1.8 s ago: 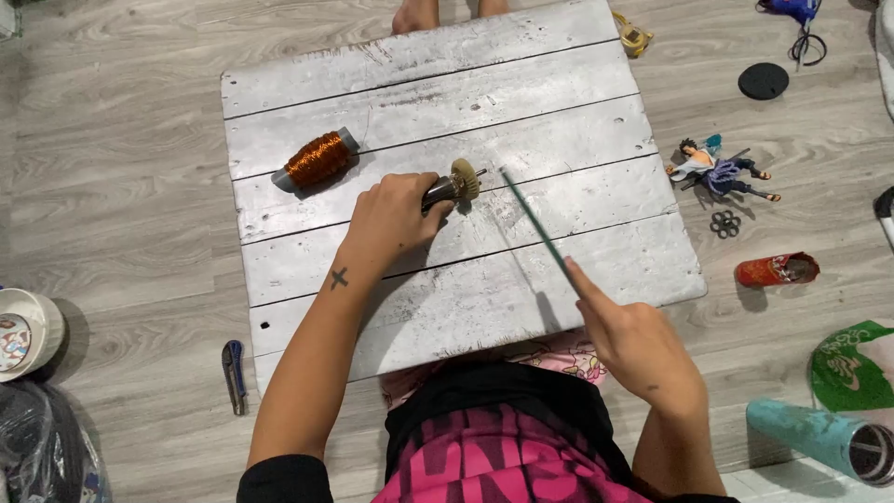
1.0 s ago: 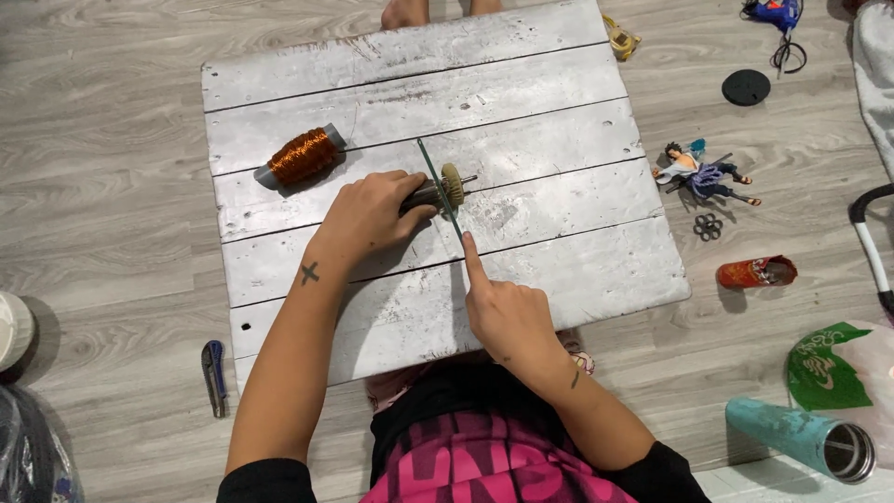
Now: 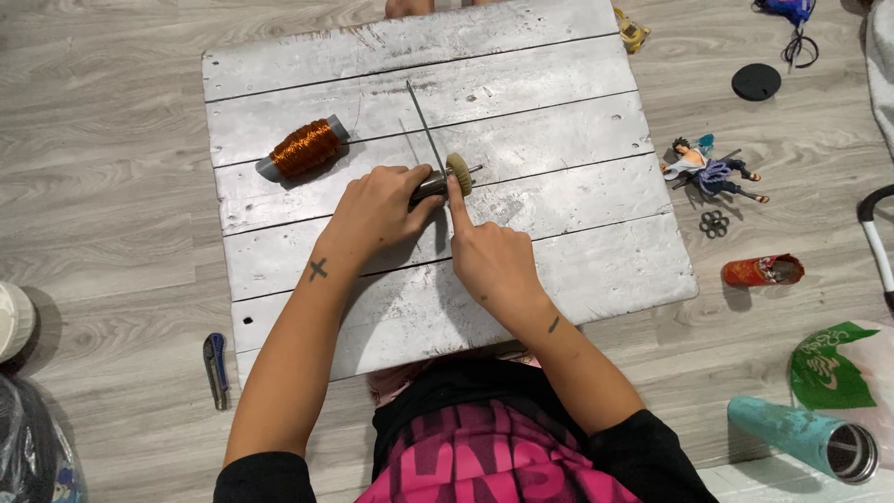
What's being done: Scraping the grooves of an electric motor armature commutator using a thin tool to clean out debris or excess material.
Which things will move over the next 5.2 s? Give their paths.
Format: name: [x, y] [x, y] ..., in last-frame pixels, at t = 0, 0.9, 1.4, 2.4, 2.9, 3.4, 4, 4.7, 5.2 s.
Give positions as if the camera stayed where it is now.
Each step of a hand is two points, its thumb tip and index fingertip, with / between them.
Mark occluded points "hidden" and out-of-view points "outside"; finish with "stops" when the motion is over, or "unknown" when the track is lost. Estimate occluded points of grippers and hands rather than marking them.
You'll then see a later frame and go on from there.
thin hacksaw blade: [434, 149] [434, 135] [435, 136] [472, 208] [477, 201] [476, 202] [477, 204] stops
motor armature with beige fan: [433, 184] [436, 192] [437, 193] [445, 185] [463, 193] [463, 193] [463, 193] [445, 187] [450, 188]
left hand: [436, 203]/[429, 176] [435, 210]/[435, 182] [437, 211]/[437, 183] [450, 204]/[440, 176] [400, 192]/[367, 101] [319, 138]/[275, 67] [230, 155]/[160, 131] [451, 203]/[431, 183] [452, 206]/[440, 179]
right hand: [465, 237]/[453, 179] [465, 216]/[450, 161] [469, 223]/[454, 164] [512, 280]/[492, 243] [505, 276]/[498, 230] [503, 277]/[498, 228] [504, 280]/[505, 228] [510, 284]/[486, 233] [506, 304]/[492, 243]

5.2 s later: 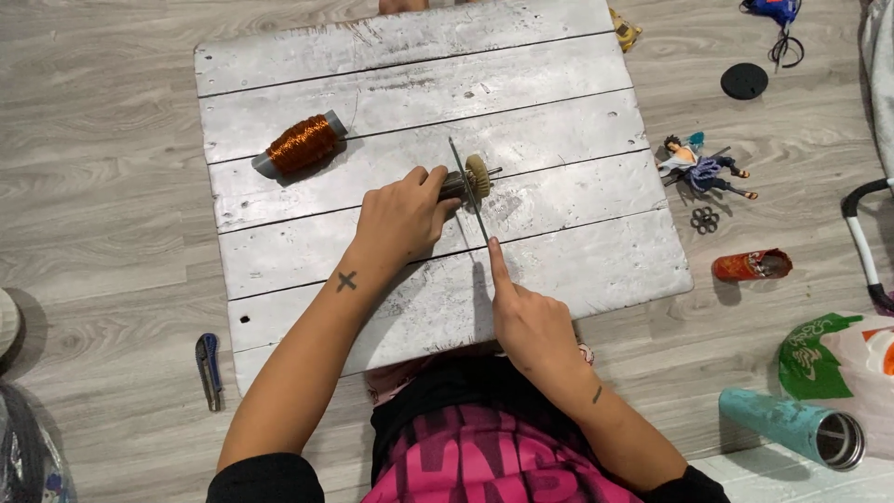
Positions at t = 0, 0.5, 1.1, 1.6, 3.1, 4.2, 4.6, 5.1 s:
thin hacksaw blade: [475, 204] [459, 159] [492, 220] [494, 215] [449, 126] [483, 207] [451, 135] [482, 201]
motor armature with beige fan: [451, 184] [451, 183] [483, 210] [483, 210] [453, 170] stops
left hand: [453, 202]/[441, 175] [454, 203]/[442, 175] [483, 194]/[470, 114] [465, 183]/[446, 158] [451, 192]/[441, 162] stops
right hand: [509, 299]/[494, 239] [495, 256]/[477, 195] [539, 293]/[509, 233] [516, 287]/[510, 236] [489, 228]/[470, 170] [524, 309]/[504, 254] [497, 242]/[477, 185] [529, 306]/[508, 251]

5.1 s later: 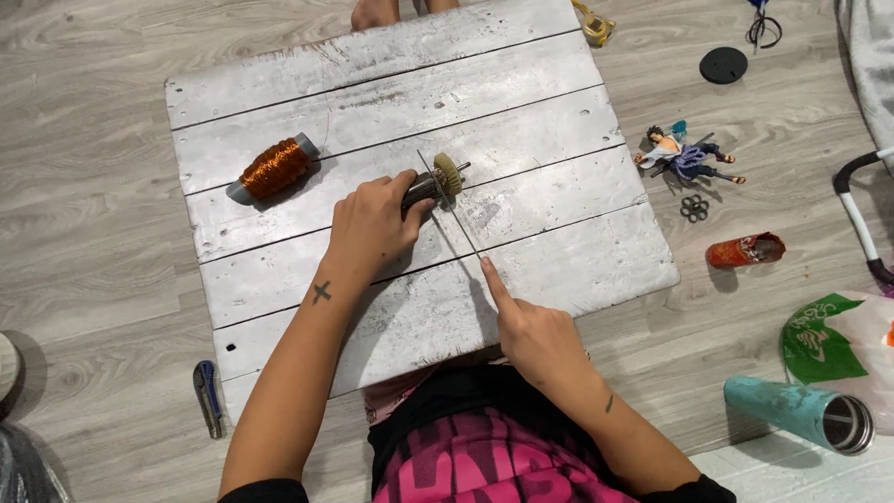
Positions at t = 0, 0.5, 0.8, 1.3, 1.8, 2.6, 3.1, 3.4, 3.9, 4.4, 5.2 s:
thin hacksaw blade: [455, 214] [419, 153] [445, 201] [437, 187] [422, 159] [411, 147] [463, 211] [460, 203] [416, 142] [474, 223] [412, 143]
motor armature with beige fan: [422, 187] [423, 188] [422, 188] [422, 188] [423, 191] [419, 190] [433, 200] stops
left hand: [427, 205]/[413, 181] [426, 206]/[413, 180] [425, 206]/[413, 181] [427, 205]/[416, 180] [427, 210]/[414, 185] [424, 207]/[411, 185] [439, 218]/[425, 192] stops
right hand: [511, 314]/[485, 261] [475, 250]/[448, 198] [499, 296]/[474, 246] [494, 284]/[468, 232] [479, 262]/[454, 207] [464, 245]/[440, 193] [525, 308]/[496, 256] [518, 297]/[488, 248] [477, 237]/[449, 186] [535, 318]/[506, 268] [477, 234]/[449, 186]

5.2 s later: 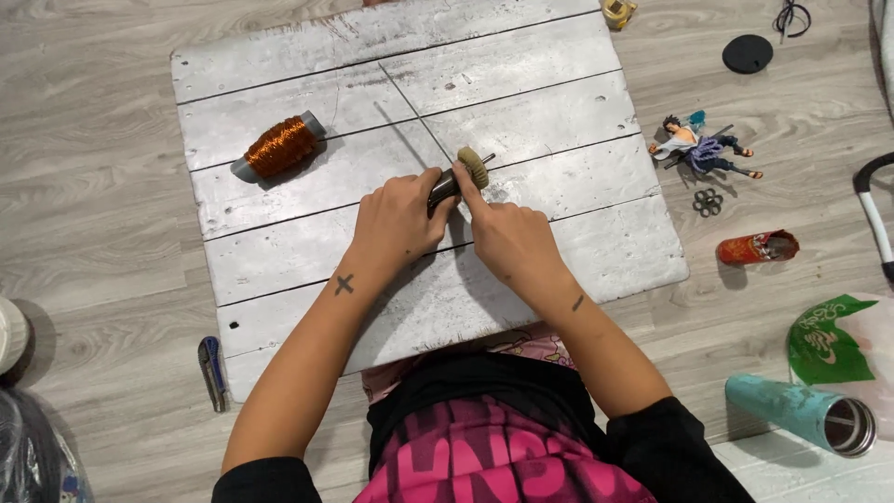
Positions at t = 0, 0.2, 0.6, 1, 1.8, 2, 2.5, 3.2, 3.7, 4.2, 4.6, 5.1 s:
thin hacksaw blade: [422, 123] [425, 121] [469, 187] [464, 185] [443, 152] [462, 182] [455, 174] [473, 197] [439, 143] [433, 137] [466, 188] [431, 133]
right hand: [485, 220]/[458, 169] [489, 226]/[461, 173] [528, 291]/[500, 237] [521, 287]/[494, 235] [505, 254]/[478, 202] [525, 282]/[496, 230] [520, 270]/[491, 222] [535, 294]/[506, 246] [501, 249]/[474, 197] [497, 238]/[469, 189] [526, 290]/[498, 240] [493, 236]/[464, 184]

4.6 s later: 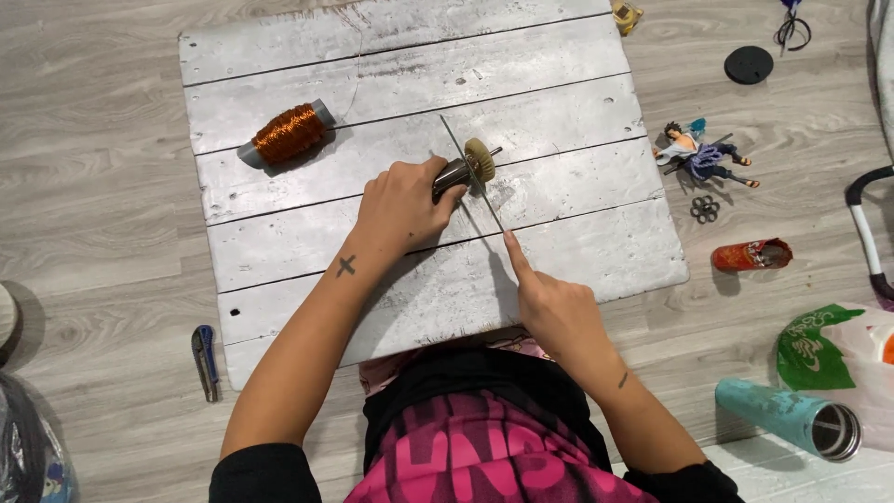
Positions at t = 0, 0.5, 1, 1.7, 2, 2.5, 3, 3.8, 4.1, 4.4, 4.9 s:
thin hacksaw blade: [478, 182] [446, 125] [456, 142] [465, 160] [446, 126] [481, 184] [449, 135] [489, 196] [463, 159] [443, 128] [473, 174]
right hand: [534, 286]/[508, 235] [502, 231]/[477, 178] [513, 245]/[486, 192] [523, 262]/[497, 209] [505, 232]/[480, 179] [541, 283]/[513, 233] [509, 237]/[483, 186] [549, 289]/[518, 243] [524, 253]/[495, 206] [505, 223]/[477, 176] [532, 272]/[505, 224]

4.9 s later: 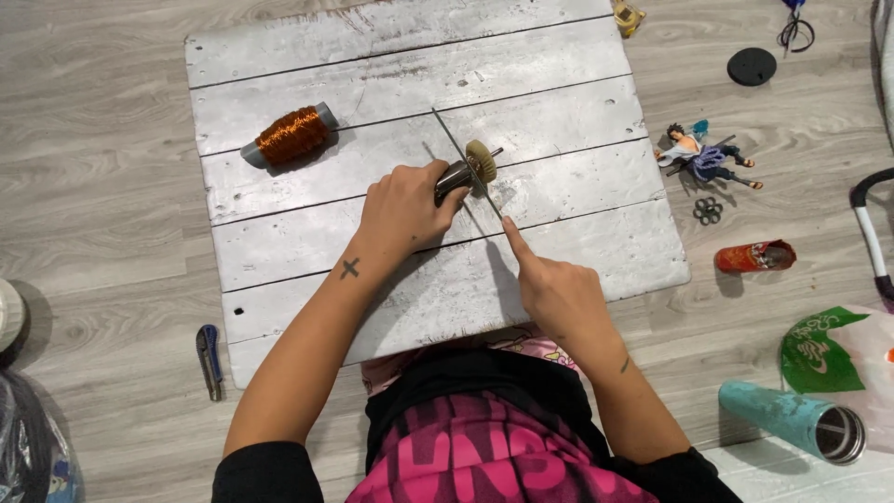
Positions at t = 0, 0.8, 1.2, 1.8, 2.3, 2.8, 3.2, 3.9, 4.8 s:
thin hacksaw blade: [474, 173] [450, 140] [461, 155] [452, 140] [465, 162] [451, 139] [474, 170] [482, 189] [441, 125]
right hand: [532, 270]/[505, 223] [512, 235]/[485, 185] [520, 252]/[495, 201] [511, 236]/[486, 187] [525, 264]/[497, 213] [511, 237]/[485, 186] [533, 265]/[505, 213] [543, 284]/[513, 233] [495, 220]/[471, 172]

